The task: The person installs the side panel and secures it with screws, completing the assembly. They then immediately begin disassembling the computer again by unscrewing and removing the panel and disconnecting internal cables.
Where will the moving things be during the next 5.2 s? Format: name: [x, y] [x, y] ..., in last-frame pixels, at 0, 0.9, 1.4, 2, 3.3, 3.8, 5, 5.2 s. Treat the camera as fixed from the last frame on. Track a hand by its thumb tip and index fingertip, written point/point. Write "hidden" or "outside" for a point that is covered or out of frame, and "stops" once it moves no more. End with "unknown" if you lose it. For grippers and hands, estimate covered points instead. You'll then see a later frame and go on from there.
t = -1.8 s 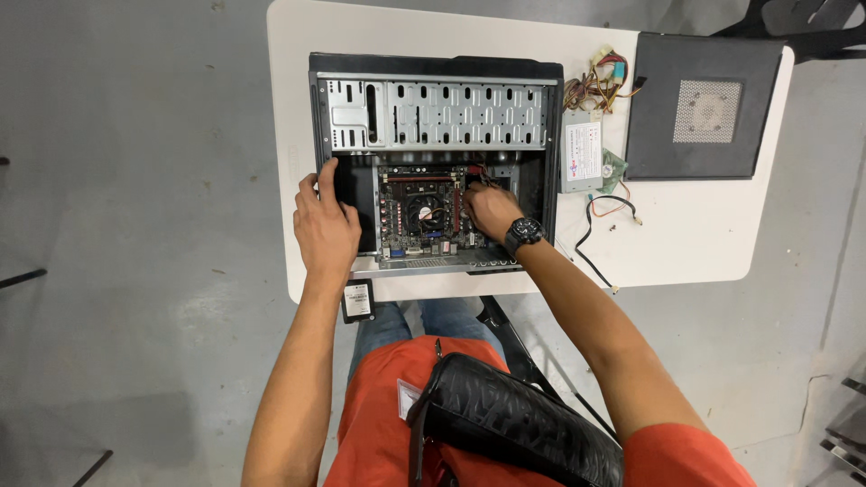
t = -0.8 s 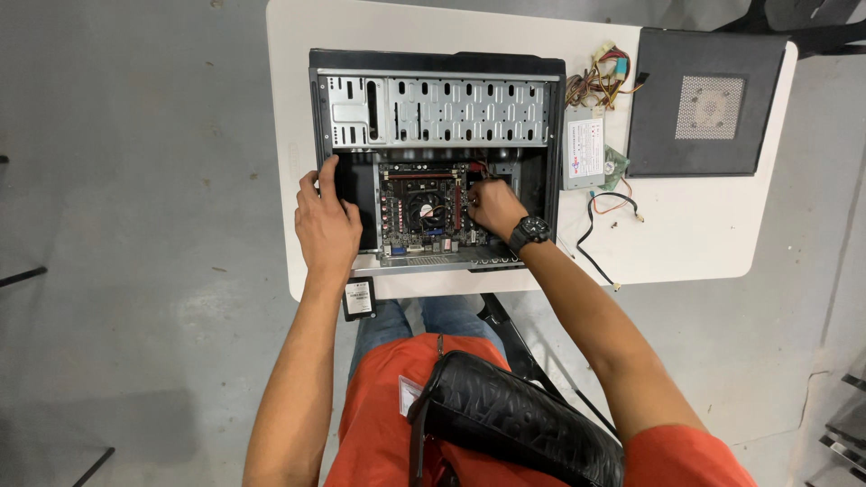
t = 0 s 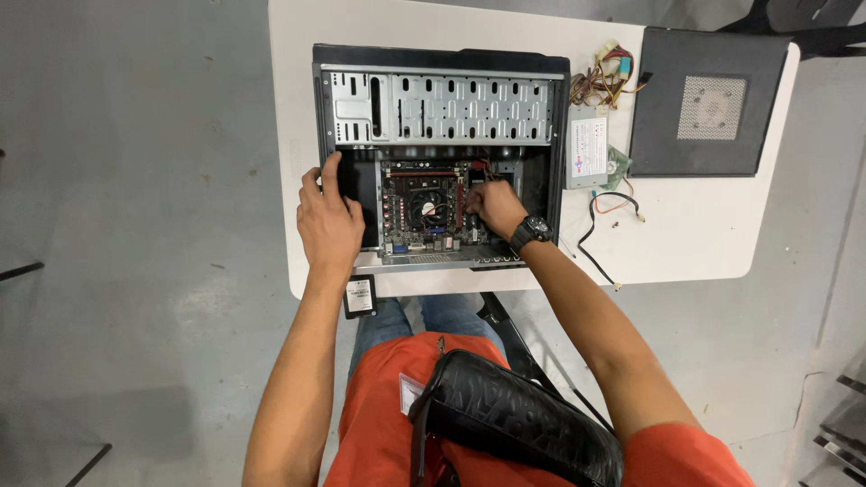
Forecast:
black SSD with white label: [360, 296] [360, 296] [360, 296] [360, 296] [360, 296] [360, 296] [377, 303] [384, 293]
left hand: [344, 201]/[336, 155] [343, 201]/[336, 154] [343, 202]/[334, 154] [342, 201]/[335, 154] [345, 201]/[336, 152] [349, 288]/[319, 277] [363, 294]/[365, 277] [375, 288]/[372, 262]
right hand: [470, 209]/[469, 205] [473, 207]/[473, 209] [474, 208]/[468, 203] [470, 207]/[468, 202] [490, 185]/[481, 178] [492, 270]/[483, 267] [382, 344]/[385, 314] [378, 340]/[389, 305]

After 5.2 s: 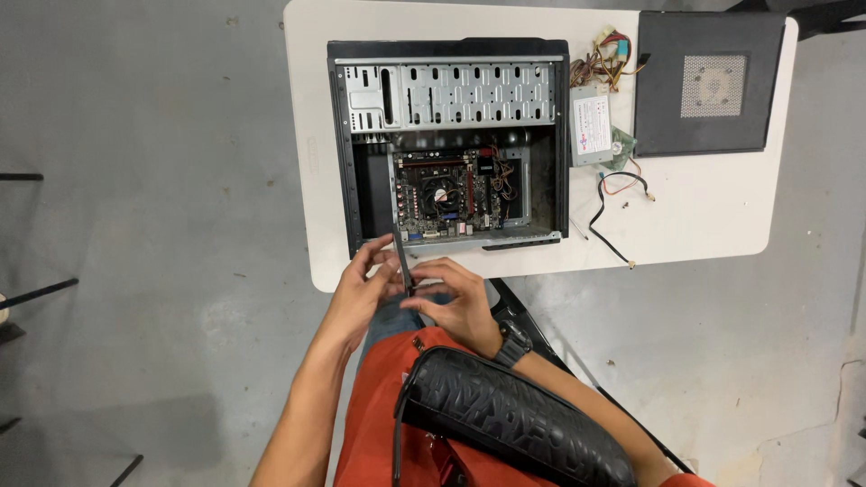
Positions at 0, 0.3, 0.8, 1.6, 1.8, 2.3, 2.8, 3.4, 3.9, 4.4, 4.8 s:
black SSD with white label: [403, 264] [405, 248] [393, 195] [431, 228] [433, 223] [420, 199] [418, 183] [409, 181] [445, 162] [457, 184] [451, 172]
left hand: [394, 260]/[390, 239] [400, 246]/[397, 229] [398, 209]/[397, 190] [413, 233]/[415, 216] [423, 248]/[426, 211] [403, 228]/[399, 204] [401, 220]/[374, 159] [413, 226]/[391, 148] [431, 201]/[411, 157] [458, 202]/[449, 196] [462, 207]/[446, 206]
right hand: [400, 305]/[409, 273] [402, 284]/[413, 255] [438, 268]/[433, 250] [456, 228]/[433, 228] [444, 224]/[426, 222] [427, 203]/[440, 169] [449, 198]/[442, 190] [439, 183]/[432, 165] [459, 160]/[457, 142] [486, 151]/[459, 155] [449, 167]/[437, 139]

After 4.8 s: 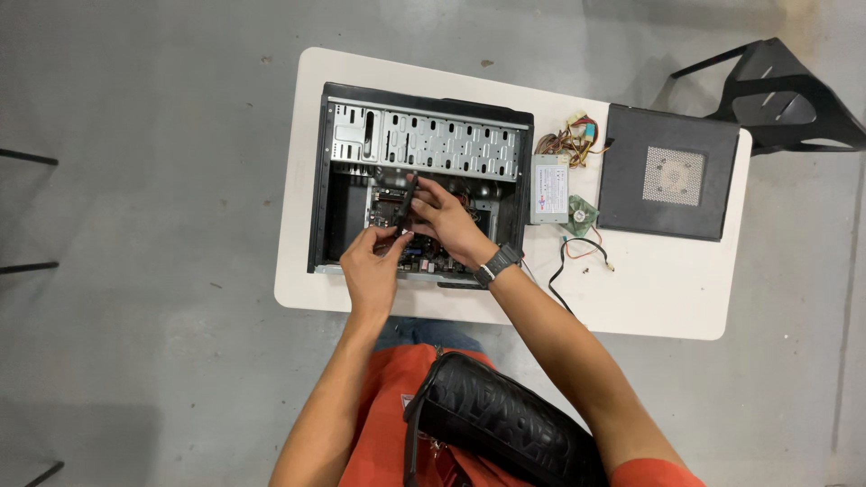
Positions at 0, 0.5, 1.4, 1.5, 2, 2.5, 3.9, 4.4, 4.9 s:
black SSD with white label: [407, 204] [383, 218] hidden hidden hidden hidden hidden hidden hidden
left hand: [412, 236]/[398, 233] [386, 239]/[374, 228] [370, 169]/[372, 160] [372, 169]/[371, 158] [370, 164]/[377, 164] [367, 162]/[377, 160] [369, 173]/[374, 166] stops
right hand: [407, 200]/[402, 175] [389, 192]/[387, 191] [413, 249]/[401, 238] [411, 268]/[400, 262] [418, 304]/[409, 298] [412, 313]/[407, 307] [425, 316]/[420, 312] [428, 318]/[422, 313] [443, 323]/[437, 319]

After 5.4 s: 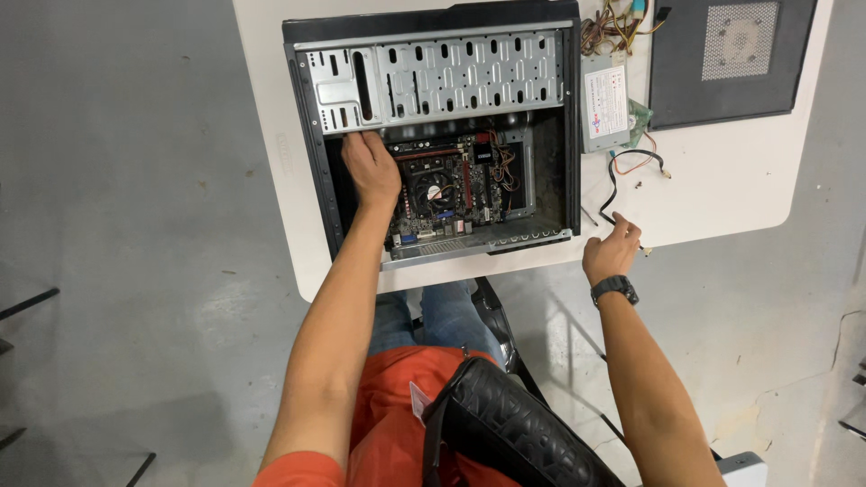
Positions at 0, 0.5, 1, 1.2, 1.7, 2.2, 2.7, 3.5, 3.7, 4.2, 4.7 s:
orange and black screwdriver: [589, 216] [589, 216] hidden hidden hidden [568, 241] [471, 295] [430, 287] [447, 283] [475, 160] [458, 67]
black SATA cable: [613, 193] [613, 193] [605, 174] stops
right hand: [599, 243]/[616, 217] [598, 231]/[603, 230] [578, 201]/[583, 181] [570, 198]/[575, 185] [570, 206]/[575, 206] [545, 252]/[551, 253] [463, 301]/[460, 294] [417, 292]/[418, 283] [448, 288]/[447, 285] [447, 178]/[456, 179] [433, 67]/[431, 72]

